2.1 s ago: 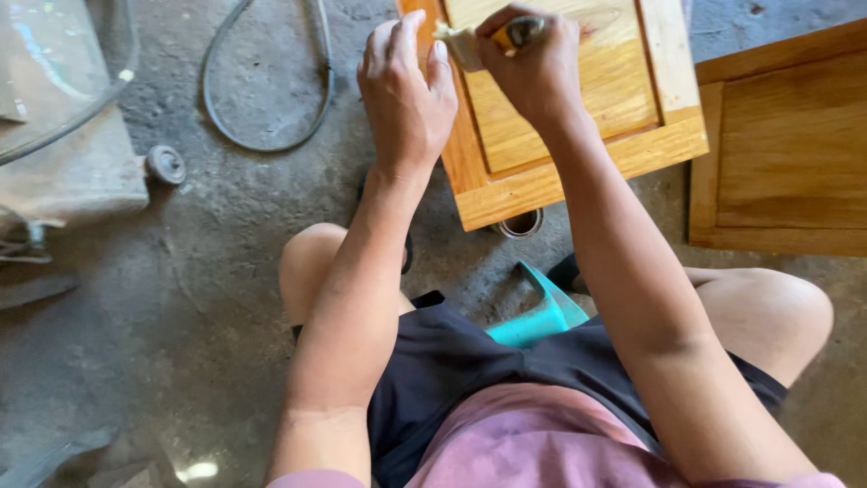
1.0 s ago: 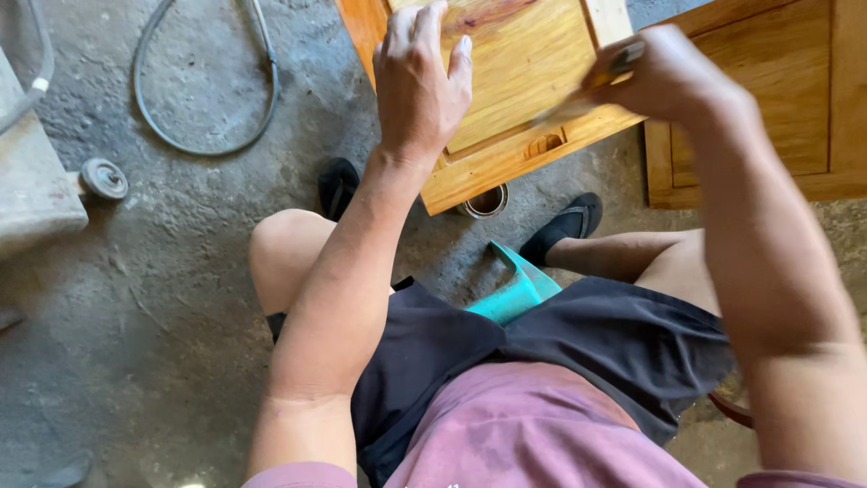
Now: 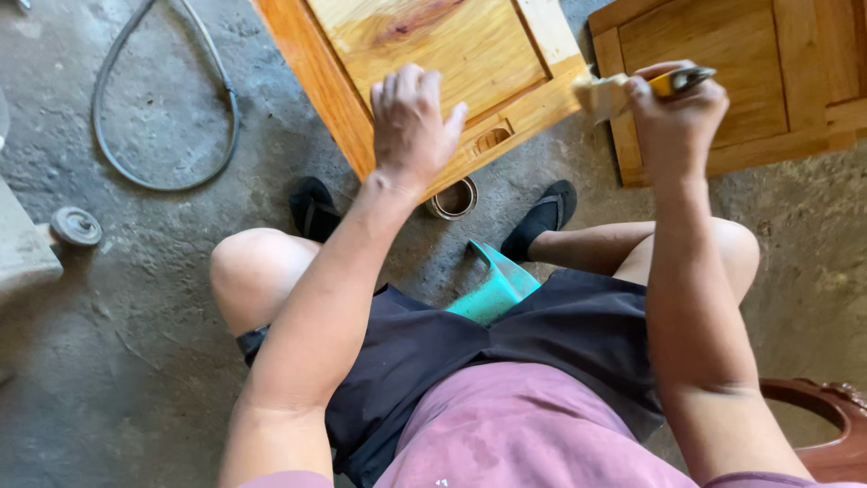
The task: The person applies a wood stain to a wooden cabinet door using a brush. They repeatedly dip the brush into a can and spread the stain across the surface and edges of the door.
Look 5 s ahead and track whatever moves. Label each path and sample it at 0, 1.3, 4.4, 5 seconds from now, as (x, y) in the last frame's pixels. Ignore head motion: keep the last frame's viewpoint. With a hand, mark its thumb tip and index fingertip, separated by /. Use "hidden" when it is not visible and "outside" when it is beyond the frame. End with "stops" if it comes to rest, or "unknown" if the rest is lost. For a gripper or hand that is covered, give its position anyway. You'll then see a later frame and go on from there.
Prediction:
yellow-handled paintbrush: (639, 89) (528, 176) outside (530, 5)
wooden cabinet door with dark knot: (423, 41) (454, 37) outside outside
left hand: (467, 112)/(442, 85) (503, 145)/(493, 127) (400, 39)/(377, 15) (428, 58)/(400, 20)
right hand: (635, 84)/(638, 77) (538, 169)/(536, 171) outside outside

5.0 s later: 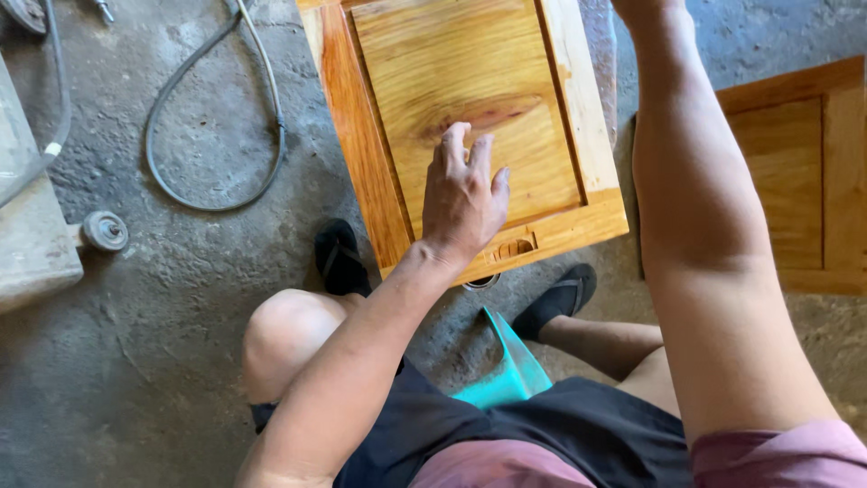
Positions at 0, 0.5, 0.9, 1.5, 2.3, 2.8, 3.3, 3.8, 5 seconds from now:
yellow-handled paintbrush: (617, 139) (637, 163) (617, 67) (632, 64) (644, 278) (702, 285) (700, 286) (720, 288) (340, 126)
wooden cabinet door with dark knot: (463, 114) (481, 119) (473, 100) (487, 100) (545, 171) (519, 150) (516, 155) (521, 163) (525, 121)
left hand: (506, 174)/(487, 137) (516, 182)/(498, 147) (524, 187)/(511, 153) (516, 179)/(502, 146) (550, 308)/(538, 297) (525, 228)/(531, 231) (513, 249)/(517, 260) (396, 252)/(395, 232) (356, 211)/(327, 190)
right hand: (600, 17)/outside (641, 180)/(641, 164) (621, 90)/(624, 76) (639, 95)/(632, 87) (640, 287)/(645, 284) (688, 291)/(700, 288) (691, 287)/(703, 286) (708, 289)/(722, 284) (349, 137)/(348, 143)

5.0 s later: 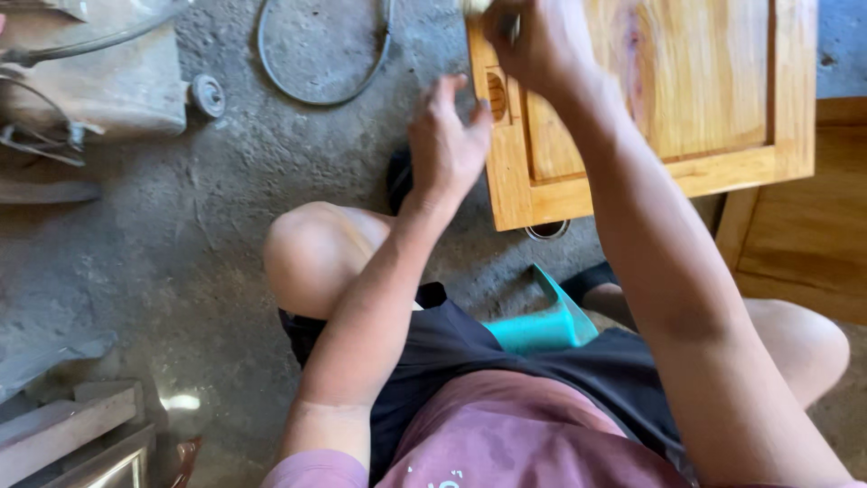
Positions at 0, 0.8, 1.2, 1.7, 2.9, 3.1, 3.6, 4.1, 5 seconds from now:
yellow-handled paintbrush: (493, 16) (583, 305) (560, 297) (551, 295) (718, 242) (761, 239) (845, 259) (783, 233) (690, 261)
wooden cabinet door with dark knot: (648, 68) (648, 68) (633, 84) (630, 93) (637, 71) (628, 69) (626, 71) (611, 81) (614, 85)
left hand: (483, 105)/(461, 79) (488, 182)/(474, 177) (487, 177)/(475, 196) (494, 172)/(479, 201) (595, 221)/(588, 181) (592, 217)/(592, 182) (581, 229)/(594, 190) (585, 209)/(593, 190) (594, 214)/(603, 194)
right hand: (497, 30)/(495, 35) (576, 345)/(561, 328) (549, 334)/(540, 314) (557, 330)/(547, 317) (701, 258)/(696, 248) (768, 240)/(762, 236) (848, 257)/(848, 255) (808, 248)/(806, 242) (715, 264)/(714, 257)

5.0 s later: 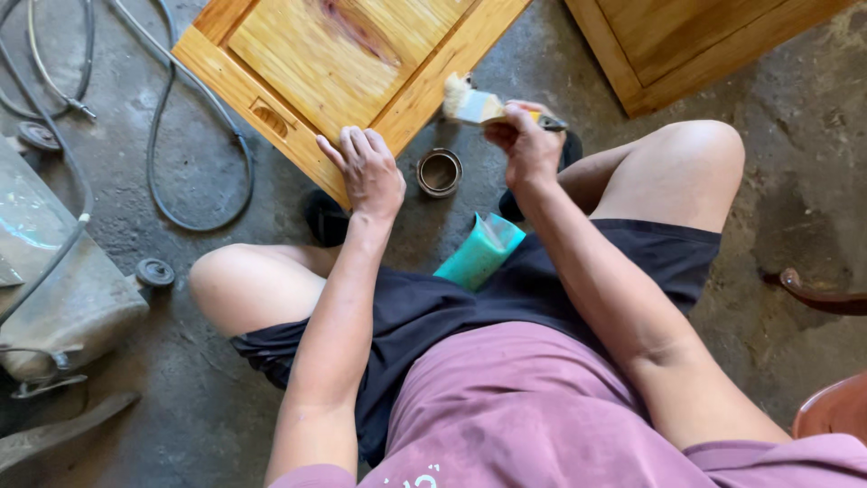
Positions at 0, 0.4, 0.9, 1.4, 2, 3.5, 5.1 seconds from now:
yellow-handled paintbrush: (499, 113) (462, 137) (420, 170) (401, 196) (426, 126) outside outside
wooden cabinet door with dark knot: (352, 41) (351, 40) (335, 48) (344, 52) (352, 33) (304, 44) hidden
left hand: (379, 145)/(366, 127) (391, 158)/(374, 135) (378, 130)/(345, 84) (375, 120)/(339, 79) (297, 122)/(258, 121) (276, 146)/(249, 159) unknown
right hand: (515, 98)/(514, 94) (472, 135)/(471, 131) (416, 180)/(417, 176) (410, 201)/(405, 197) (423, 132)/(425, 128) outside outside

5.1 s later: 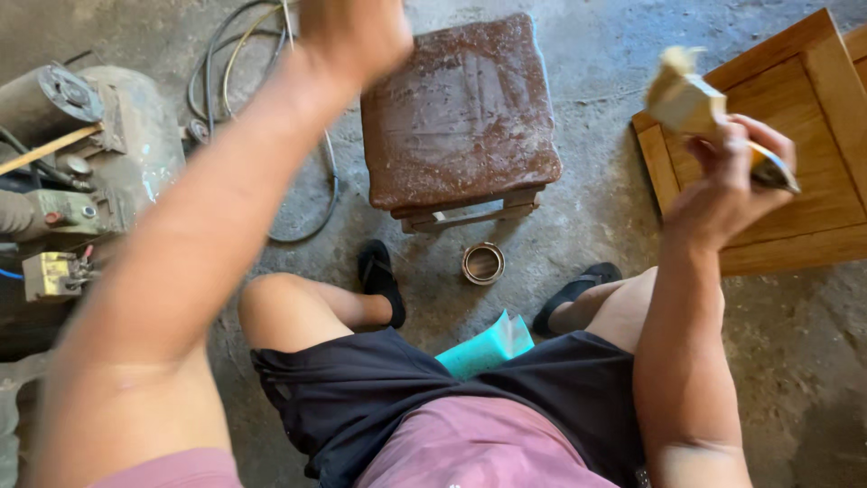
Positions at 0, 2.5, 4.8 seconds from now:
yellow-handled paintbrush: (715, 125) (551, 236) hidden
wooden cabinet door with dark knot: hidden (411, 146) (411, 111)
right hand: (733, 131)/(738, 127) (560, 228)/(561, 228) unknown

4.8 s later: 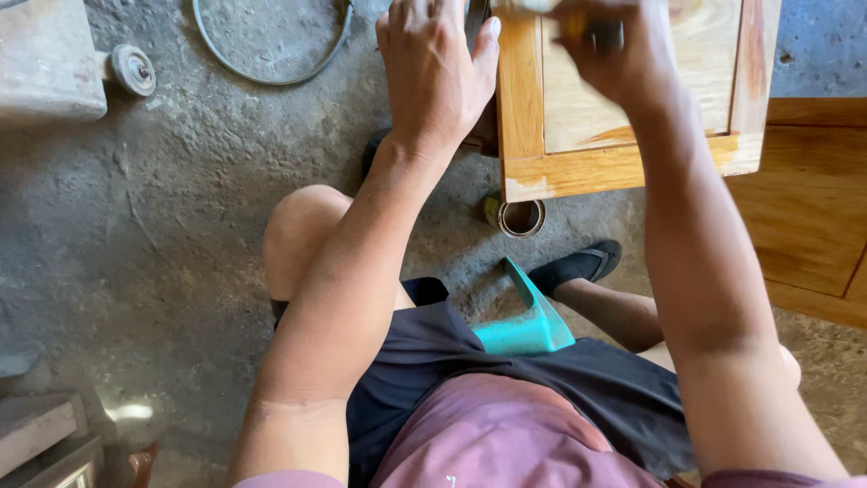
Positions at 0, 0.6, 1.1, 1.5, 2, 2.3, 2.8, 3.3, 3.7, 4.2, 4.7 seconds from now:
yellow-handled paintbrush: hidden (546, 218) (728, 198) (630, 162) (709, 181) (758, 195) (631, 154) (719, 155) (790, 200) (788, 132) (787, 64)
wooden cabinet door with dark knot: (634, 68) (627, 103) (616, 110) (629, 104) (597, 68) (606, 77) (617, 92) (616, 79) (618, 47) (611, 8) (605, 14)
left hand: (496, 23)/outside (517, 54)/(489, 26) (524, 64)/(498, 35) (539, 70)/(516, 37) (553, 77)/(535, 41) (555, 81)/(533, 47) (561, 66)/(539, 29) (570, 88)/(547, 50) (577, 140)/(557, 80) (537, 135)/(542, 81) (539, 130)/(539, 85)

